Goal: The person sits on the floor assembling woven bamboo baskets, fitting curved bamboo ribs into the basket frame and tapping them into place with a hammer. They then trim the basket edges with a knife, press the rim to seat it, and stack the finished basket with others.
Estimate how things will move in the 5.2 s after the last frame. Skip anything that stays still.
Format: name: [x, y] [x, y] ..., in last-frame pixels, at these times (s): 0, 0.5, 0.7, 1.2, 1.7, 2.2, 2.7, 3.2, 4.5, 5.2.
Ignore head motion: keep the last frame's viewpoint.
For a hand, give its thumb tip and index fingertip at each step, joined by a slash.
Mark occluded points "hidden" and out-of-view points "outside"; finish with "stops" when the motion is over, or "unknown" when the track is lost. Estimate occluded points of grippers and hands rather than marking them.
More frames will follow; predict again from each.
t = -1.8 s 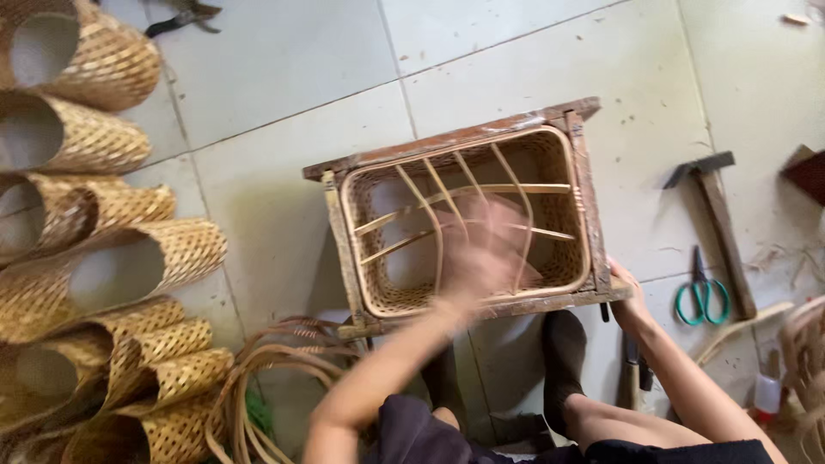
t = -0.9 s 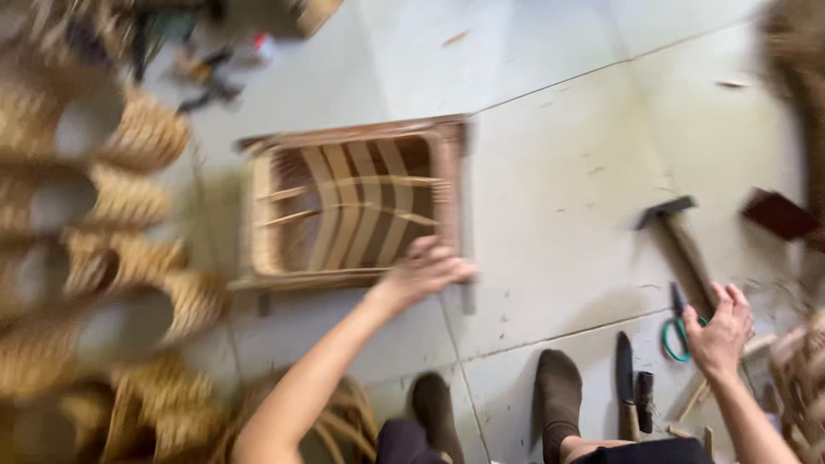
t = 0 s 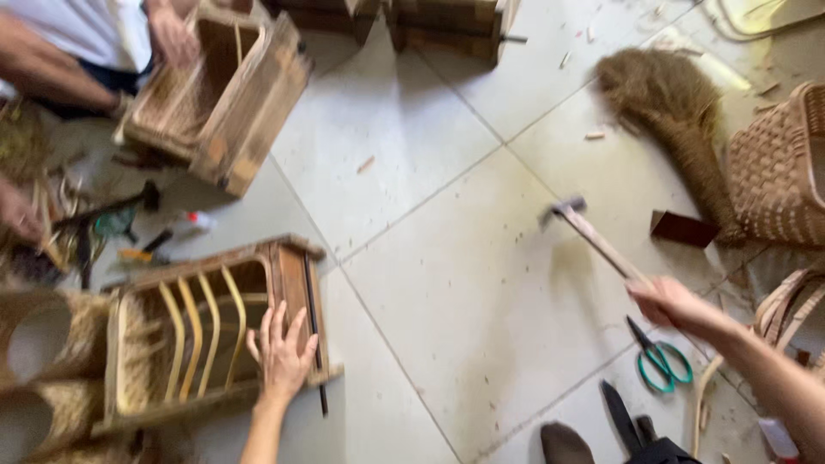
hammer with wooden handle: [599, 245] [493, 19] [481, 40] [524, 111] [641, 401] [744, 453] [732, 455] hidden hidden hidden
weathered wooden mold with brown woven basket: [451, 23] [451, 23] [451, 23] [475, 34] [515, 248] [494, 302] [504, 303] [506, 306] [519, 353] [519, 357]
bunch of curved bamboo ribs: hidden hidden hidden [508, 313] [508, 313] [508, 313] [508, 313] [508, 313] [507, 348] [505, 295]
left hand: [316, 338]/[304, 310] [330, 336]/[316, 317] [331, 333]/[318, 316] [337, 325]/[320, 290] [507, 346]/[498, 310] [535, 412]/[529, 378] [542, 412]/[528, 380] [545, 421]/[533, 395] [523, 442]/[501, 439] [450, 399]/[417, 391]
right hand: [626, 286]/[648, 308] [479, 26]/[482, 43] [468, 41]/[470, 55] [516, 156]/[525, 167] [652, 463]/[629, 447] [703, 460]/[694, 452] outside outside [431, 416]/[441, 388] [445, 355]/[434, 337]

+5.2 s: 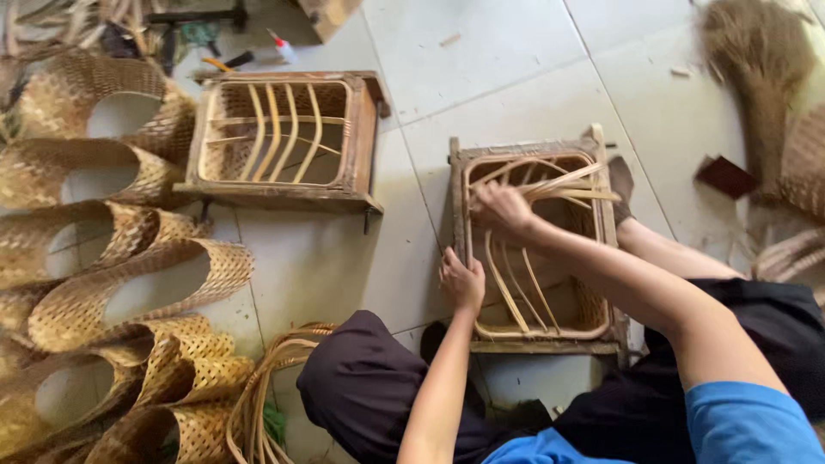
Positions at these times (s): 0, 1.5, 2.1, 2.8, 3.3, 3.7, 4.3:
weathered wooden mold with brown woven basket: [538, 247] [527, 256] [527, 253] [514, 256] [506, 260] [511, 260] [517, 260]
bunch of curved bamboo ribs: [548, 187] [540, 240] [555, 229] [528, 242] stops
left hand: [473, 256]/[446, 244] [471, 256]/[444, 244] [465, 254]/[434, 242] [465, 257]/[434, 244] [466, 254]/[428, 253] [463, 250]/[429, 252] [469, 254]/[435, 251]
right hand: [482, 218]/[477, 201] [530, 174]/[541, 183] [527, 174]/[525, 185] [502, 175]/[512, 175] [490, 184]/[501, 193] [479, 194]/[489, 194] [482, 196]/[494, 200]

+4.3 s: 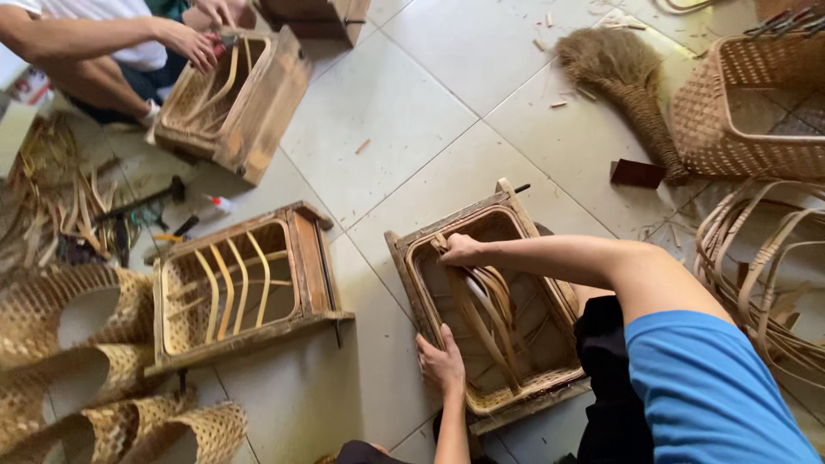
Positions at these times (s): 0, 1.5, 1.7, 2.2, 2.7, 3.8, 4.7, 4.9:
weathered wooden mold with brown woven basket: [492, 309] [495, 303] [489, 285] [489, 285] [489, 285] [489, 285] [495, 302] [497, 302]
bunch of curved bamboo ribs: [487, 296] [507, 300] [496, 290] [441, 287] [411, 253] [170, 221] stops
pair of long bamboo ribs: hidden [480, 338] [480, 338] [480, 338] [480, 338] hidden [470, 312] [462, 299]
left hand: [443, 323]/[414, 330] [448, 324]/[419, 331] [451, 315]/[409, 310] [424, 272]/[418, 265] [392, 258]/[385, 247] [441, 263]/[408, 251] [437, 304]/[406, 301] [436, 305]/[405, 301]
right hand: [433, 265]/[447, 263] [435, 281]/[439, 271] [432, 278]/[433, 268] [417, 293]/[387, 233] [430, 253]/[424, 245] [263, 243]/[256, 232] [463, 297]/[468, 299] [448, 299]/[456, 301]

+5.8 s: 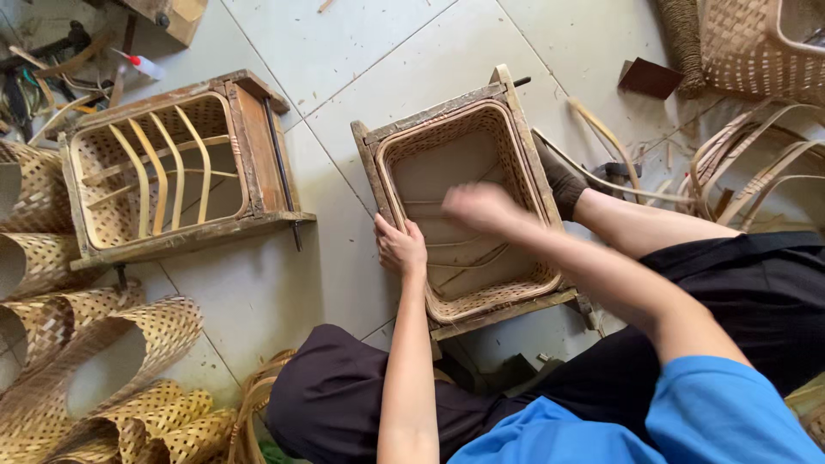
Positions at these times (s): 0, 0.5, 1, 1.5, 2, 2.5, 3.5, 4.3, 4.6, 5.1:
bunch of short bent bamboo ribs: [464, 242] [462, 228] [464, 219] [461, 205] [458, 200] [458, 200] [457, 192] [454, 196] [449, 209] [577, 142]
left hand: [405, 219]/[372, 212] [406, 220]/[374, 215] [404, 221]/[372, 215] [404, 218]/[373, 212] [403, 217]/[374, 213] [410, 223]/[377, 214] [400, 213]/[376, 216] [406, 224]/[376, 218] [400, 220]/[372, 217] [574, 287]/[529, 297]
right hand: [460, 211]/[456, 201] [466, 266]/[460, 260] [458, 246]/[458, 243] [452, 217]/[446, 208] [445, 215]/[443, 203] [448, 213]/[441, 203] [439, 208]/[434, 199] [435, 206]/[430, 195] [430, 213]/[421, 208] [555, 146]/[562, 126]

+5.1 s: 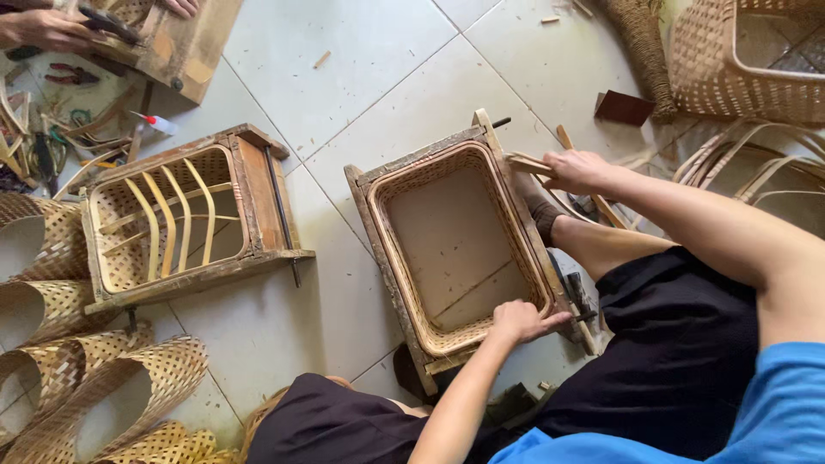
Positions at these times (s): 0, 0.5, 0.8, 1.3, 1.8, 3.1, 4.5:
weathered wooden mold with brown woven basket: [458, 249] [455, 245] [457, 244] [457, 244] [435, 253] [428, 293] [434, 286]
bunch of short bent bamboo ribs: [561, 170] [625, 145] stops
long thin bamboo rim strip: [509, 219] [506, 215] [508, 216] [482, 222] [548, 141] [587, 76] [587, 76]
left hand: [568, 312]/[527, 324] [565, 319]/[522, 319] [460, 267]/[435, 260] [435, 251]/[434, 242] [480, 333]/[481, 314] [356, 211]/[334, 214] [357, 220]/[359, 232]
right hand: [536, 176]/[541, 157] [495, 260]/[491, 246] [509, 279]/[510, 261] [502, 318]/[498, 307] [577, 174]/[568, 172] [520, 180]/[518, 159] [480, 171]/[482, 167]

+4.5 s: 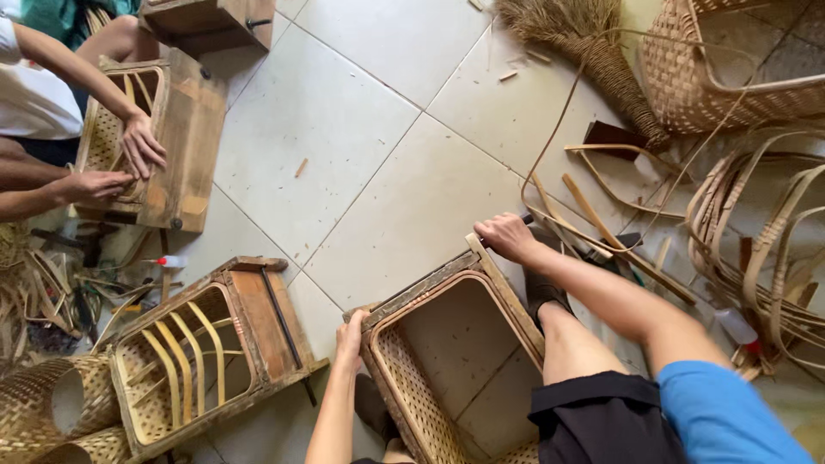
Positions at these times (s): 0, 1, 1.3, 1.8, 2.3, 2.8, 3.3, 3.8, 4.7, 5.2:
weathered wooden mold with brown woven basket: [458, 367] [474, 361] [485, 365] [473, 371] [450, 374] [444, 372] [447, 374] [452, 371] [469, 376] [473, 371]
small black clamp nut: hidden hidden hidden hidden hidden [487, 245] [489, 245] [490, 242] [430, 263] [514, 292]
left hand: [363, 312]/[369, 323] [370, 298]/[360, 303] [371, 297]/[362, 304] [364, 302]/[346, 306] [351, 312]/[334, 315] [352, 317]/[336, 320] [352, 316]/[338, 319] [353, 313]/[339, 318] [361, 305]/[359, 305] [414, 383]/[391, 363]
right hand: [476, 235]/[478, 231] [482, 247]/[481, 238] [497, 259]/[478, 224] [479, 223]/[476, 215] [473, 237]/[468, 216] [472, 232]/[469, 222] [476, 229]/[470, 220] [476, 231]/[472, 221] [429, 270]/[405, 269] [507, 314]/[510, 240]

